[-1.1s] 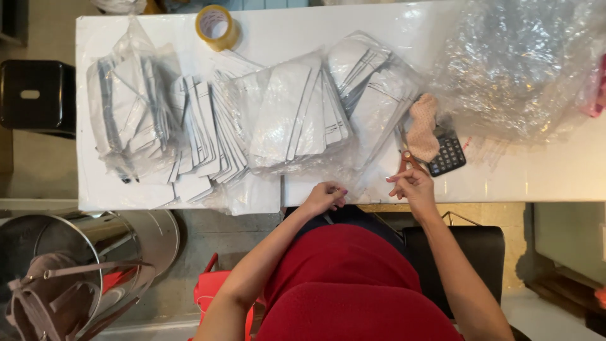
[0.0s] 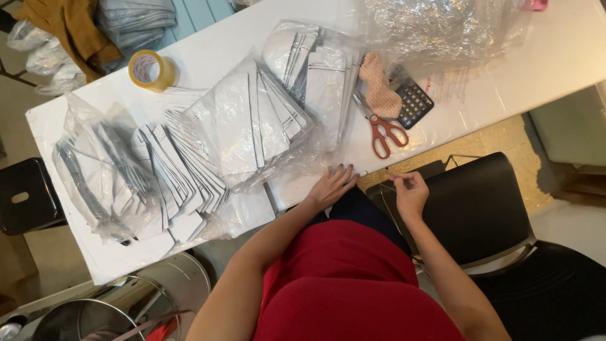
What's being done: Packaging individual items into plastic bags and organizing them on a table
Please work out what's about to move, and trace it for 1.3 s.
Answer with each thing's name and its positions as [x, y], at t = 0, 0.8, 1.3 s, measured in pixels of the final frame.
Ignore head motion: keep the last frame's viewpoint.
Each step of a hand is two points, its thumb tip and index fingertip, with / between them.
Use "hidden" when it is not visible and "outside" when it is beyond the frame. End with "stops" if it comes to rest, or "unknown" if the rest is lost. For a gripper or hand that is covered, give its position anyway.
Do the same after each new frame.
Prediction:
strip of clear tape: [378, 172] [383, 174] [347, 182]
left hand: [346, 186]/[360, 176] [340, 190]/[337, 188] [327, 194]/[323, 190]
right hand: [396, 178]/[397, 177] [388, 178]/[389, 178] [353, 183]/[353, 182]

